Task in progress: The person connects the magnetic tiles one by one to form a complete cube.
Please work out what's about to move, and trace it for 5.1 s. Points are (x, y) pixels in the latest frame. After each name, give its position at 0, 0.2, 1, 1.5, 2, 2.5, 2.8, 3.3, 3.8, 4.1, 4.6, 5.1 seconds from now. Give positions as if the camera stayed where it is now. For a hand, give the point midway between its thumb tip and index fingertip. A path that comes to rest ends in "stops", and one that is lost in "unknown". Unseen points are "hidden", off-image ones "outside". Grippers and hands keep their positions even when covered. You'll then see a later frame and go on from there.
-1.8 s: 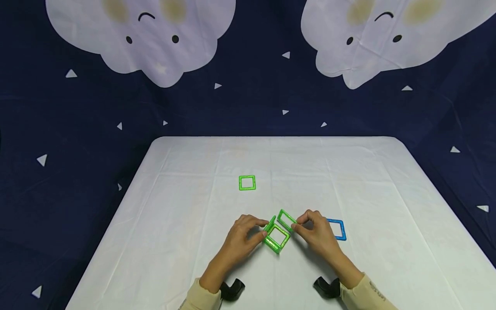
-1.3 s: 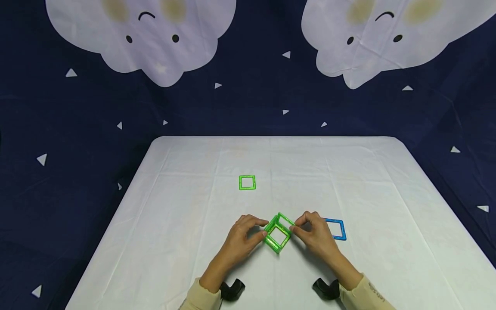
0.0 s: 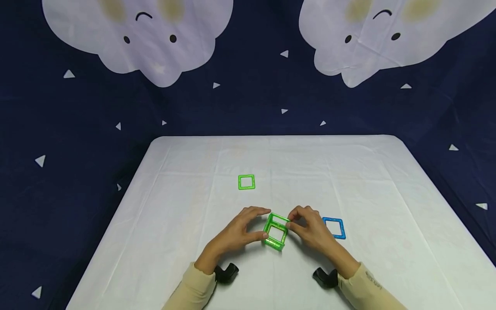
green square magnetic tile: (246, 182) (246, 182) (246, 182) (246, 182) (246, 182) (246, 182) (246, 182) (245, 182) (246, 182) (246, 182) (251, 179) (266, 177)
right hand: (288, 223) (286, 222) (285, 207) (274, 186) (257, 178) (249, 176) (250, 178) (249, 180) (251, 178) (251, 177) (256, 174) (273, 177)

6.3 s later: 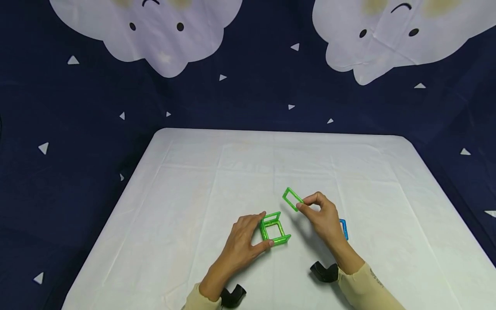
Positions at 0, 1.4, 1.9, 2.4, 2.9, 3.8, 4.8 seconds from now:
green square magnetic tile: (293, 200) (288, 224) (288, 223) (285, 226) (285, 226) (287, 225) (290, 224)
right hand: (300, 204) (295, 231) (293, 230) (292, 230) (290, 230) (311, 222) (342, 227)

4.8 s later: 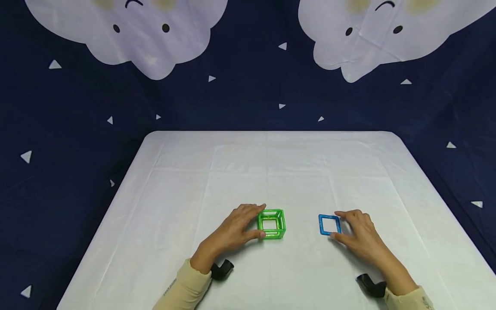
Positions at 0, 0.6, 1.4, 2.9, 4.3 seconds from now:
blue square magnetic tile: (330, 225) (330, 225) (328, 222) (274, 215) (271, 218)
right hand: (334, 224) (336, 225) (333, 225) (281, 218) (278, 221)

